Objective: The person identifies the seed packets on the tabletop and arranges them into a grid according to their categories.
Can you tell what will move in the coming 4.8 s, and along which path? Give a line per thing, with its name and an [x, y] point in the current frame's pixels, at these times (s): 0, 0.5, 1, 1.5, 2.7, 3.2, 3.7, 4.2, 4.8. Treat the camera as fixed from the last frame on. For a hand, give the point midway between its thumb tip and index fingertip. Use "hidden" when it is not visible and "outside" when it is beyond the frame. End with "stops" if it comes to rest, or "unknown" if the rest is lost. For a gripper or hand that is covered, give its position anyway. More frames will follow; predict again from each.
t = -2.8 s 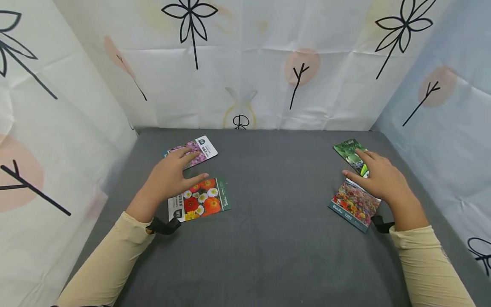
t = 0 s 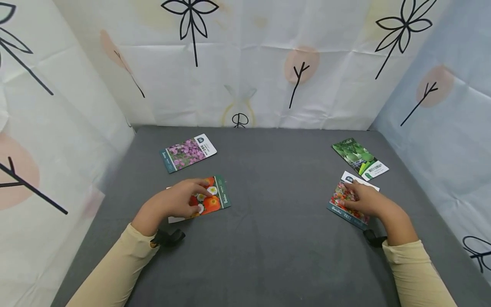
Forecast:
mixed wildflower seed packet: [354, 200] [350, 200] [346, 200] [343, 199] [335, 198] [331, 198] [327, 198] [324, 197] [318, 198]
right hand: [343, 195] [340, 196] [336, 196] [332, 196] [323, 196] [319, 196] [316, 196] [311, 197] [305, 197]

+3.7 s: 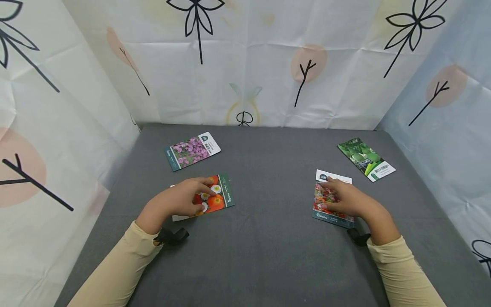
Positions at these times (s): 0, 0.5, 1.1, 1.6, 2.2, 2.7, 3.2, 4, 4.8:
mixed wildflower seed packet: [333, 199] [329, 198] [323, 198] [318, 198] [315, 199] [309, 200] stops
orange and red flower seed packet: [203, 197] [202, 197] [202, 198] [202, 198] [202, 197] [203, 197] [203, 197] [213, 198] [227, 200]
left hand: [207, 203] [207, 203] [207, 203] [207, 203] [207, 203] [207, 203] [209, 202] [215, 200] [231, 202]
right hand: [321, 197] [316, 197] [310, 197] [304, 198] [301, 199] [296, 200] stops

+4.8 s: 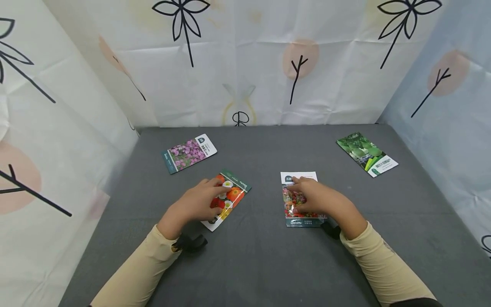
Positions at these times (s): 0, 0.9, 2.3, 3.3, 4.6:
orange and red flower seed packet: [222, 200] [239, 201] [257, 201] stops
left hand: [225, 202] [245, 202] [262, 206] stops
right hand: [290, 200] [290, 200] [290, 201] [293, 186] [356, 153]

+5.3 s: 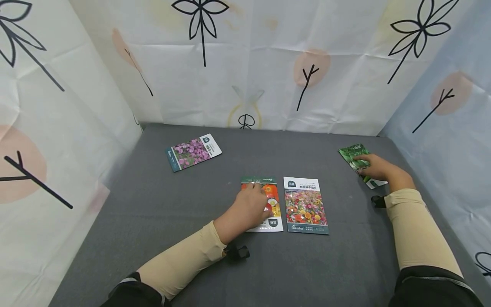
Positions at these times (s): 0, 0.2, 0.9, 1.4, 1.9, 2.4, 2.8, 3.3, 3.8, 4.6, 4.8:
green vegetable seed packet: [368, 165] [367, 166] [358, 166] [351, 165] [344, 163] [338, 161] [333, 159] [326, 157] [318, 155] [306, 155] [303, 155]
right hand: [357, 165] [356, 166] [349, 165] [342, 164] [337, 161] [329, 158] [324, 156] [317, 154] [310, 153] [297, 152] [294, 151]

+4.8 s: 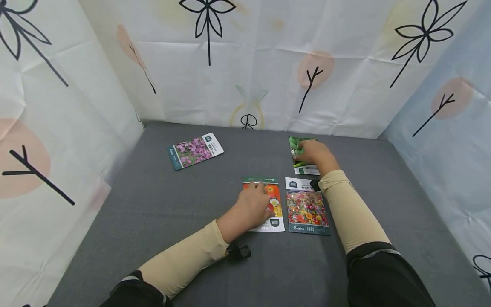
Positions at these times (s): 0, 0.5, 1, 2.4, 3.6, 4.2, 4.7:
purple flower seed packet: [196, 151] [196, 151] [196, 151] [198, 152] [200, 151] [206, 152] [213, 153]
left hand: [268, 209] [268, 210] [268, 211] [202, 151] [195, 155] [202, 157] [209, 157]

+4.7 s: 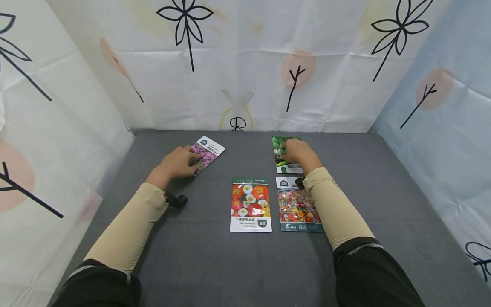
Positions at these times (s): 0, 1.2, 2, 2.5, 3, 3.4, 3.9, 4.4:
purple flower seed packet: [202, 157] [215, 156] [223, 155] [230, 155] [237, 154] [241, 154] [248, 154] [250, 153]
left hand: [199, 162] [217, 161] [227, 160] [234, 159] [241, 158] [247, 159] [254, 160] [255, 161]

